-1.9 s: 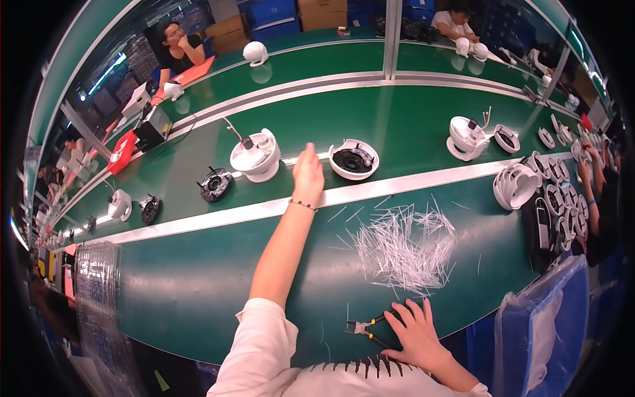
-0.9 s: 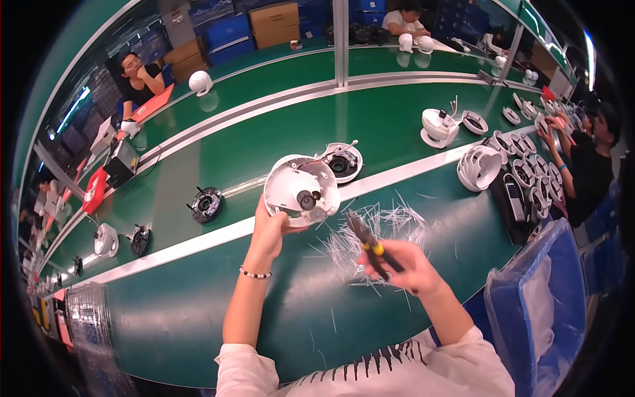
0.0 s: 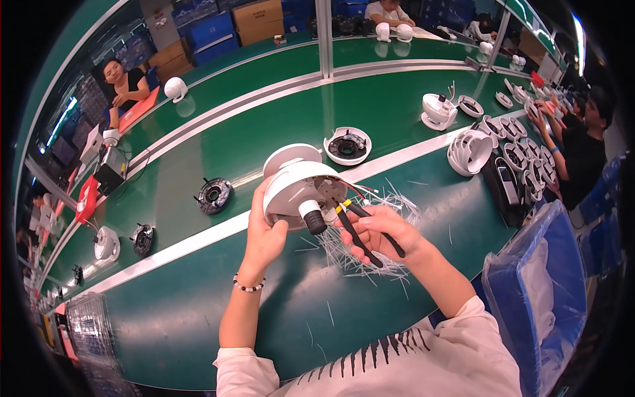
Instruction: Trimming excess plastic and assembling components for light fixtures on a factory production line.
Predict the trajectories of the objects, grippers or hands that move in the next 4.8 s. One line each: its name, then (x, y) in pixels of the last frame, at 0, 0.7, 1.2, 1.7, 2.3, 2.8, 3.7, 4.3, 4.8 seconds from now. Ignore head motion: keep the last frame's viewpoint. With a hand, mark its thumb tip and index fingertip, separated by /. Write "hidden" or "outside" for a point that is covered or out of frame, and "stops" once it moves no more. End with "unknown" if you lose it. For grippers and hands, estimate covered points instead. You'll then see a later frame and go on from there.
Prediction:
yellow and black cutting pliers: (348, 214) (351, 336) (344, 324) stops
white fixture housing with wires: (303, 191) (304, 142) (391, 122) stops
black disc with circuit board: (213, 196) (213, 196) (213, 196) (213, 196) (296, 167) (346, 154) (388, 226) (388, 227) (379, 225)
white plastic ring: hidden hidden (487, 147) (496, 151) (474, 257) (457, 259) (378, 230) (390, 232) (379, 232)
left hand: (282, 223)/(280, 176) (297, 161)/(300, 158) (212, 165)/(211, 159) (224, 181)/(212, 166) (253, 165)/(250, 164) (288, 178)/(281, 168) (323, 217)/(357, 218) (324, 223)/(356, 216) (317, 222)/(358, 216)
right hand: (363, 220)/(338, 225) (370, 344)/(356, 324) (428, 207)/(432, 200) (471, 156)/(473, 161) (433, 262)/(448, 255) (443, 286)/(464, 233) (345, 273)/(395, 205) (363, 279)/(398, 206) (350, 286)/(388, 209)

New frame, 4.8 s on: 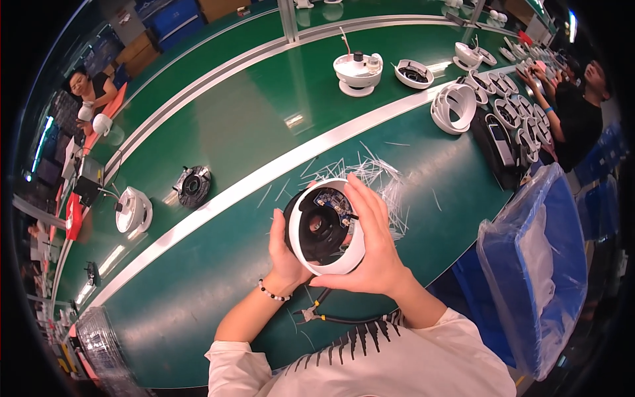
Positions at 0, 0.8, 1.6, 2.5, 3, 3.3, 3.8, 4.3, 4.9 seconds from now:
black disc with circuit board: (317, 225) (298, 231) (306, 228) (358, 110) (329, 81) stops
black disc with circuit board: (193, 187) (193, 187) (193, 187) (193, 187) (193, 187) (273, 130) (267, 149) (243, 196) (233, 185)
white plastic ring: (327, 227) (306, 235) (303, 230) (355, 113) (329, 83) stops
white plastic ring: hidden hidden (460, 103) (460, 103) (460, 103) (458, 102) (405, 243) (358, 299) (361, 310)
left hand: (275, 206)/(323, 192) (277, 205)/(317, 185) (266, 214)/(318, 191) (299, 118)/(312, 115) (305, 104)/(295, 96) (272, 132)/(263, 118) (265, 155)/(264, 144) (226, 180)/(240, 173) (249, 202)/(237, 171)
right hand: (318, 278)/(352, 185) (319, 276)/(332, 196) (312, 265)/(335, 181) (430, 127)/(444, 110) (452, 120)/(453, 116) (453, 113)/(454, 113) (400, 275)/(414, 278) (336, 332)/(343, 312) (391, 328)/(341, 296)

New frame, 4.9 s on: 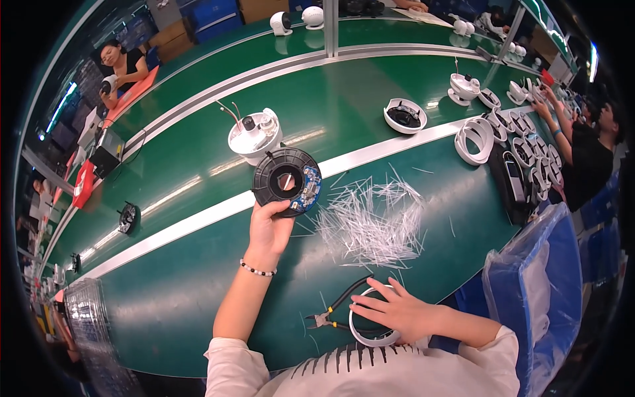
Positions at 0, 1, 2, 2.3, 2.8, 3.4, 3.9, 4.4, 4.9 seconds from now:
yellow and black cutting pliers: (334, 318) (334, 318) (334, 318) (334, 318) (334, 318) (338, 316) (453, 265) (438, 235) (443, 238)
white fixture housing with wires: (255, 136) (255, 136) (255, 136) (255, 136) (255, 136) (255, 136) (373, 94) (445, 184) (467, 208)
black disc with circuit board: (287, 182) (296, 247) (296, 244) (290, 237) (259, 164) (348, 118) stops
white plastic ring: (376, 318) (305, 250) (295, 245) (289, 240) (260, 164) (350, 117) stops
left hand: (286, 202)/(277, 171) (274, 210)/(315, 213) (250, 212)/(315, 209) (266, 230)/(312, 200) (234, 161)/(248, 154) (325, 121)/(325, 123) (353, 115)/(348, 106) (356, 210)/(365, 173) (360, 226)/(380, 175)
right hand: (398, 340)/(357, 304) (321, 294)/(327, 202) (309, 288)/(325, 204) (296, 281)/(332, 201) (336, 342)/(319, 303) (361, 307)/(349, 294) (432, 294)/(428, 268) (441, 261)/(400, 253) (443, 258)/(409, 255)

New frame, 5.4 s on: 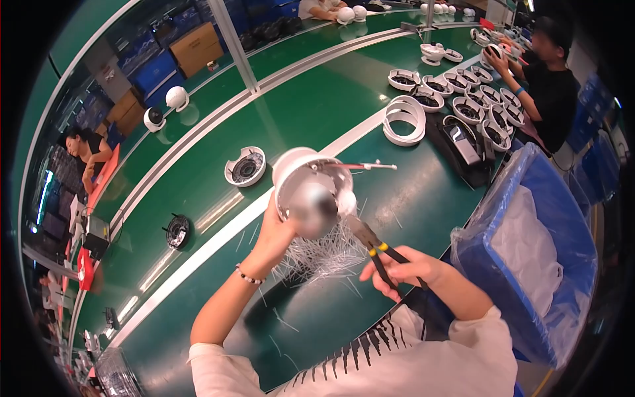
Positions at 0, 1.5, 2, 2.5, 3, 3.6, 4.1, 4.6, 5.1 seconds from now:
yellow and black cutting pliers: (379, 251) (313, 327) stops
white fixture housing with wires: (313, 192) (324, 107) stops
black disc with circuit board: (178, 232) (200, 220) (208, 278) (199, 306) (185, 309) (192, 305) (177, 313) (192, 335) (176, 339)
white plastic ring: (405, 117) (405, 117) (406, 117) (403, 130) (216, 296) (218, 317) (166, 316) (179, 336) (175, 342)
white plastic ring: (404, 122) (404, 122) (405, 121) (403, 134) (230, 294) (231, 306) stops
white plastic ring: (403, 127) (403, 127) (403, 126) (402, 139) (234, 298) (239, 307) stops
left hand: (295, 221)/(290, 184) (193, 218)/(184, 211) (197, 283)/(189, 277) (191, 317)/(185, 312) (181, 322)/(176, 318) (198, 313)/(185, 311) (201, 340)/(186, 304) (180, 322)/(189, 302) (171, 333)/(177, 306)
right hand: (386, 273)/(362, 277) (334, 339)/(310, 316) (405, 148)/(407, 131) (398, 148)/(400, 139) (253, 320)/(245, 315) (259, 330)/(218, 286) (207, 334)/(174, 272) (224, 348)/(176, 297) (217, 348)/(165, 315)

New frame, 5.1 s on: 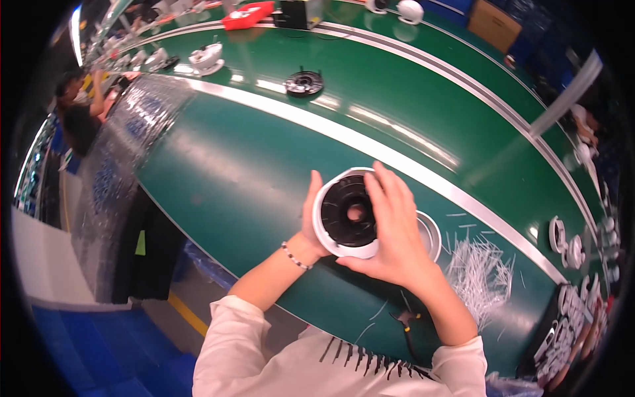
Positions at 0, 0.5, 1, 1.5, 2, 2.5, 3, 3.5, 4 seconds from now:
black disc with circuit board: (353, 211) (354, 217) (417, 228) (470, 155) (549, 222) stops
black disc with circuit board: (304, 83) (304, 83) (304, 83) (304, 83) (304, 83) (397, 108) (573, 241) (555, 241) (538, 240)
white plastic ring: (350, 214) (356, 219) (422, 226) (468, 153) (549, 222) stops
white plastic ring: (417, 238) (417, 238) (417, 238) (403, 248) (403, 249) (470, 238) (509, 223) (497, 225) (489, 229)
left hand: (311, 172)/(368, 174) (295, 192)/(358, 179) (301, 179)/(337, 167) (399, 114)/(406, 113) (424, 109)/(419, 99) (365, 98)/(364, 87) (480, 226)/(489, 190) (469, 178)/(489, 193) (457, 170)/(490, 202)
right hand: (351, 256)/(372, 177) (338, 255)/(392, 180) (332, 284)/(383, 214) (390, 281)/(419, 223) (388, 279)/(416, 221) (436, 271)/(495, 214) (484, 239)/(525, 221) (458, 249)/(520, 214) (454, 252)/(522, 215)

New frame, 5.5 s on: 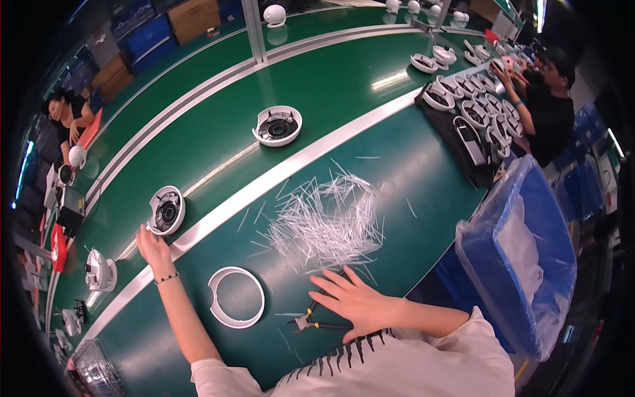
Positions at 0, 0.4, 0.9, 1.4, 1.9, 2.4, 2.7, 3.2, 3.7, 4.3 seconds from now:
yellow and black cutting pliers: (314, 320) (331, 314) (266, 265) (229, 295) (230, 316) (175, 271) (137, 246) (137, 224) (137, 220) (347, 282)
black disc with circuit board: (167, 210) (156, 219) stops
white fixture housing with wires: (99, 271) (99, 271) (99, 271) (99, 271) (118, 254) (122, 248) (123, 245) (128, 241) (126, 240) (140, 229)
left hand: (141, 226)/(139, 228) (123, 266)/(115, 263) (161, 295)/(154, 286) (138, 301)/(132, 294) (116, 222)/(112, 223) (116, 226)/(115, 228) (119, 233)/(116, 235) (122, 227)/(119, 228) (118, 223)/(116, 225) (256, 243)/(258, 226)
right hand: (346, 335)/(313, 293) (363, 307)/(335, 294) (297, 251)/(268, 243) (256, 304)/(215, 276) (259, 321)/(224, 296) (197, 283)/(173, 253) (154, 255)/(143, 236) (152, 231)/(144, 221) (155, 226)/(149, 221) (364, 305)/(360, 271)

